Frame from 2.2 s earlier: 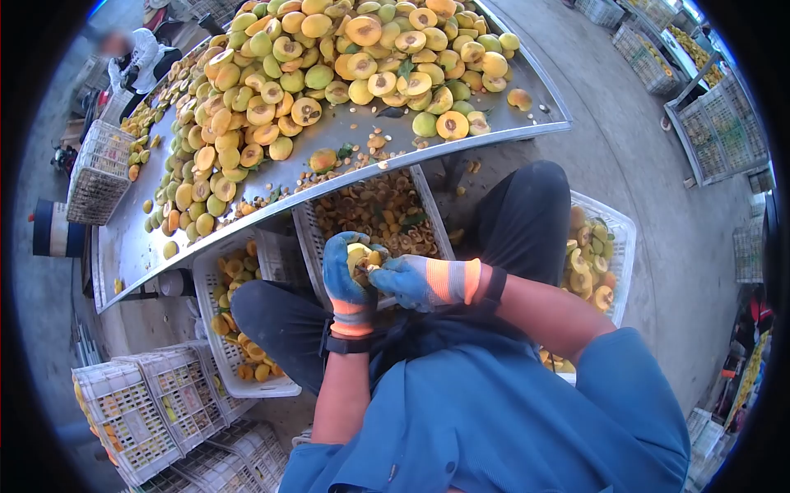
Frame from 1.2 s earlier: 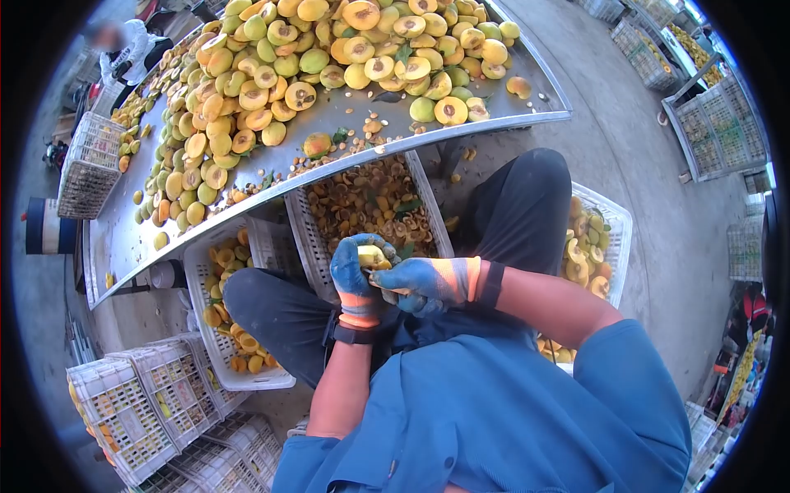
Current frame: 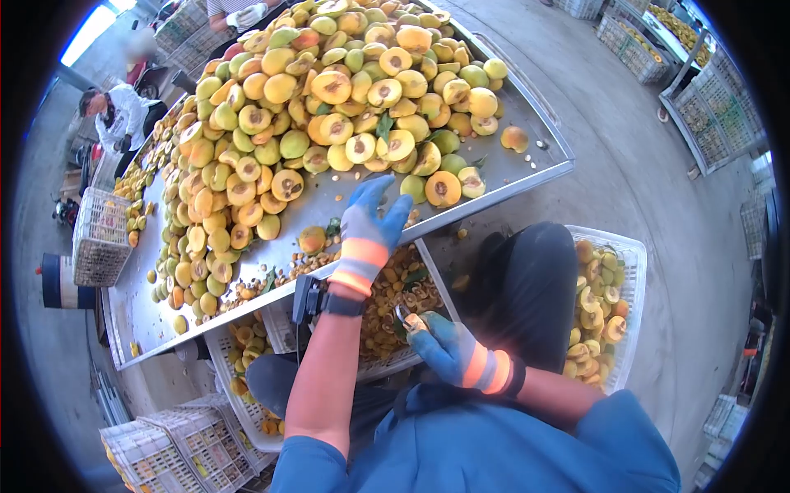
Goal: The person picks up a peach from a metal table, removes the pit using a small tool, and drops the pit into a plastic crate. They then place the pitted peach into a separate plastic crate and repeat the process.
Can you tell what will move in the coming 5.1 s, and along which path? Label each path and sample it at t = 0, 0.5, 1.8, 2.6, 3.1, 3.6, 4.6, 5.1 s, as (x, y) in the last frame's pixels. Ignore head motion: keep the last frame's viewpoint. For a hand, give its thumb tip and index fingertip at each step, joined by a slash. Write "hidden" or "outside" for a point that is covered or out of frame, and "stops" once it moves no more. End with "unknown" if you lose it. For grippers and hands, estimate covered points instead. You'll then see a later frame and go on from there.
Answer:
small metal pitting tool: (409, 320) (426, 287) (372, 373) (391, 371) (413, 356) (402, 336) (364, 364) (367, 359)
green-yellow peach half: (413, 189) (355, 227) (358, 357) hidden hidden hidden hidden hidden
orange peach half: (443, 189) (443, 189) (443, 189) (443, 189) (456, 188) (321, 277) (344, 359) (350, 355)
left hand: (405, 205)/(390, 183) (336, 240)/(345, 207) (316, 349)/(358, 348) (249, 352)/(237, 341) (459, 193)/(434, 177) (300, 278)/(316, 256) (317, 358)/(336, 341) (319, 356)/(341, 339)
right hand: (419, 348)/(408, 336) (431, 306)/(419, 301) (375, 384)/(381, 387) (392, 377)/(407, 372) (418, 364)/(431, 361) (406, 352)/(409, 347) (369, 377)/(364, 371) (384, 379)/(375, 369)

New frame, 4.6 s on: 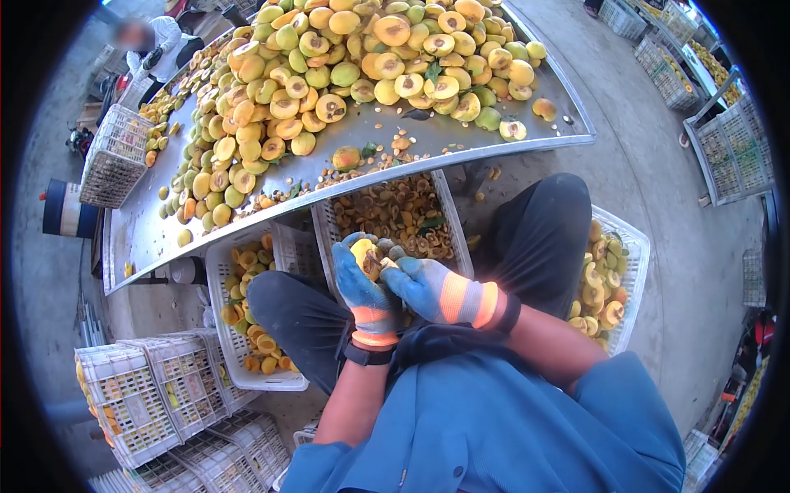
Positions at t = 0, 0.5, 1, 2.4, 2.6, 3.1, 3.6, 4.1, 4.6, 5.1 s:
small metal pitting tool: (386, 264) (387, 266) (389, 275) (456, 215) (467, 198) (399, 219) (390, 257) (394, 274) (409, 278) (410, 268)
orange peach half: (365, 258) (372, 256) (382, 261) hidden hidden hidden hidden hidden hidden hidden
yellow peach half: (442, 88) (442, 88) (442, 88) (445, 86) (435, 96) (372, 216) (375, 249) (382, 260) (363, 260) hidden
left hand: (341, 246)/(363, 236) (343, 247)/(367, 237) (349, 249)/(380, 246) (449, 79)/(433, 87) (442, 92)/(429, 94) (349, 215)/(370, 194) (373, 245)/(373, 229) (342, 240)/(380, 240) (384, 253)/(364, 241) (304, 171)/(301, 162)
right hand: (390, 275)/(383, 275) (401, 289)/(392, 279) (392, 281)/(408, 307) (457, 223)/(447, 229) (469, 211)/(460, 217) (411, 239)/(410, 240) (403, 285)/(392, 267) (395, 283)/(397, 289) (410, 271)/(417, 303) (411, 276)/(424, 273)

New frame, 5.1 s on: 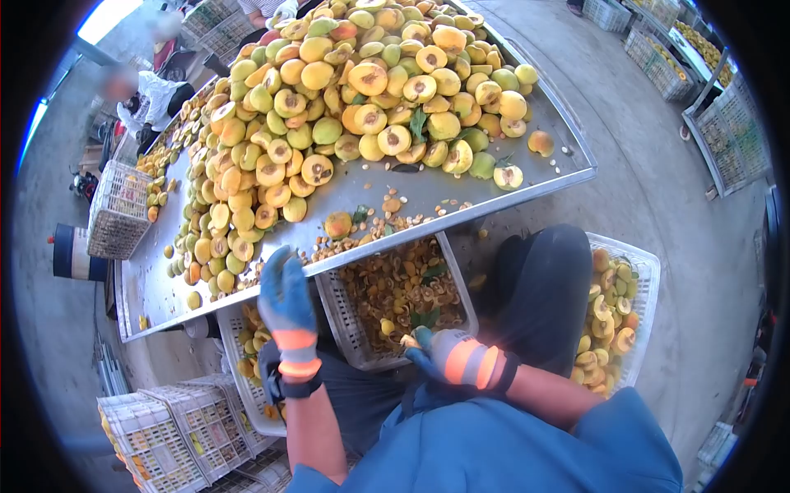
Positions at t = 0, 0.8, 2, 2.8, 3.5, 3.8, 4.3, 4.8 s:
small metal pitting tool: (409, 341) (434, 286) (386, 365) (402, 378) (377, 379) (396, 345) (424, 308) (411, 285)
yellow peach half: (394, 139) (352, 215) (373, 356) (390, 353) (299, 378) hidden hidden hidden
large yellow peach half: (372, 147) (372, 147) (372, 147) (372, 147) (372, 147) (372, 147) (372, 139) (348, 246)
left hand: (291, 265)/(287, 252) (343, 204)/(353, 200) (379, 347)/(373, 342) (363, 339)/(393, 339) (308, 369)/(291, 365) (233, 358)/(219, 355) (392, 138)/(356, 129) (326, 244)/(352, 232)
right hand: (410, 351)/(423, 343) (438, 305)/(435, 297) (387, 378)/(389, 381) (397, 371)/(415, 391) (383, 379)/(402, 404) (400, 358)/(409, 353) (431, 318)/(432, 319) (418, 302)/(414, 301)

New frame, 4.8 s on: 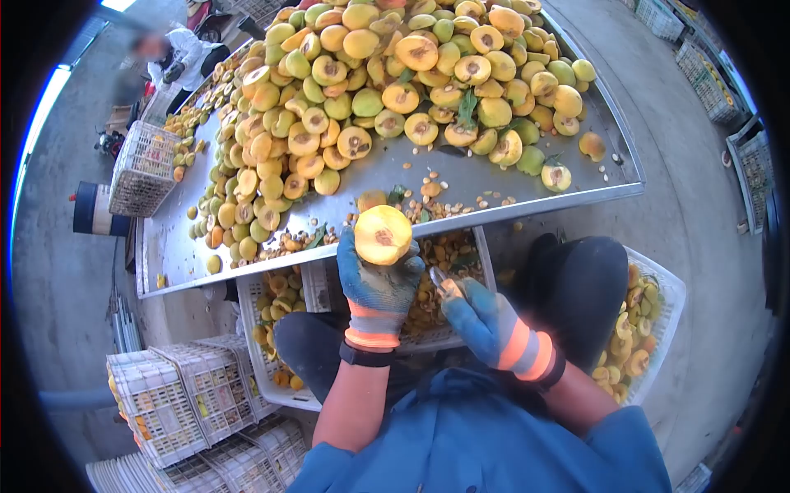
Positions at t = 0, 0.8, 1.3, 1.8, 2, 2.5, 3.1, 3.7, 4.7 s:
small metal pitting tool: (446, 286) (416, 331) (411, 334) (414, 347) (411, 353) (413, 354) (414, 365) (420, 365) (413, 349)
large yellow peach half: (383, 234) (395, 337) (398, 331) (402, 342) (400, 348) (404, 343) (414, 342) (422, 342) hidden
left hand: (359, 232)/(388, 220) (385, 335)/(393, 311) (379, 331)/(387, 308) (404, 337)/(405, 321) (415, 344)/(406, 331) (384, 339)/(401, 324) (400, 336)/(412, 324) (401, 335)/(419, 325) (235, 356)/(225, 351)
right hand: (451, 307)/(446, 302) (423, 359)/(416, 337) (424, 368)/(414, 343) (413, 360)/(412, 372) (411, 364)/(418, 381) (412, 368)/(414, 373) (416, 365)/(429, 385) (420, 364)/(431, 383) (417, 362)/(425, 357)

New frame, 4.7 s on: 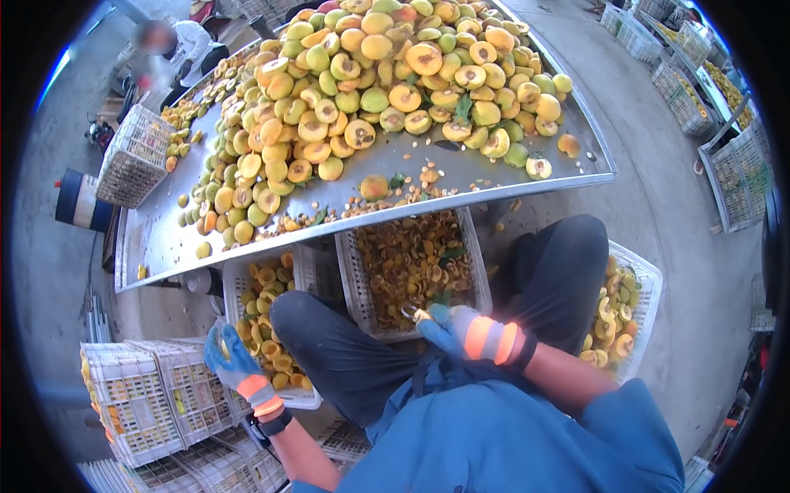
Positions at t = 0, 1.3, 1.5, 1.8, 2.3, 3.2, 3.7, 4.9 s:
small metal pitting tool: (417, 316) (428, 251) (426, 284) (423, 302) (420, 312) (419, 313) (414, 320) (439, 336)
peach half with dark pit: (359, 134) (396, 241) (398, 278) (398, 299) (407, 303) (408, 305) (411, 309) (434, 311)
left hand: (229, 330)/(217, 326) (396, 250)/(397, 228) (377, 274)/(400, 257) (372, 288)/(394, 270) (386, 293)/(396, 278) (398, 299)/(403, 283) (419, 303)/(407, 290) (415, 301)/(435, 293)
right hand: (423, 326)/(428, 325) (431, 265)/(425, 277) (429, 298)/(423, 298) (427, 314)/(427, 320) (421, 317)/(411, 333) (415, 319)/(421, 337) (414, 323)/(420, 337) (435, 328)/(446, 350)

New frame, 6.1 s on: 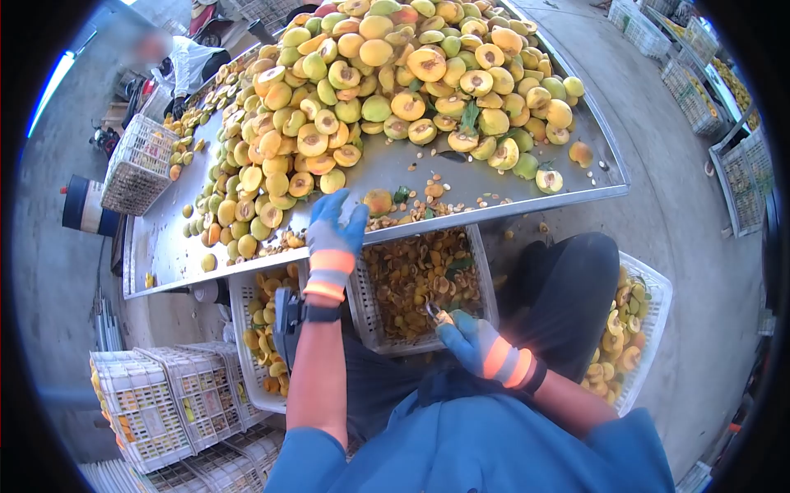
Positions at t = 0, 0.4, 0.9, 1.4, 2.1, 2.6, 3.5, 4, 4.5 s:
small metal pitting tool: (439, 316) (448, 291) (408, 301) (416, 323) (428, 326) (432, 341) (488, 252) (498, 46) (464, 76)
orange-green peach half: (378, 202) (355, 207) (387, 299) (402, 311) (416, 315) (415, 316) hidden hidden hidden
left hand: (363, 210)/(344, 192) (339, 212)/(351, 188) (376, 296)/(389, 277) (372, 299)/(400, 293) (393, 300)/(415, 299) (395, 306)/(415, 301) (332, 223)/(315, 208) (312, 134)/(284, 123) (349, 181)/(331, 157)
right hand: (452, 344)/(441, 329) (449, 312)/(444, 312) (420, 329)/(409, 312) (421, 341)/(418, 334) (431, 342)/(425, 340) (432, 334)/(441, 359) (471, 275)/(470, 266) (498, 56)/(501, 47) (465, 75)/(462, 72)

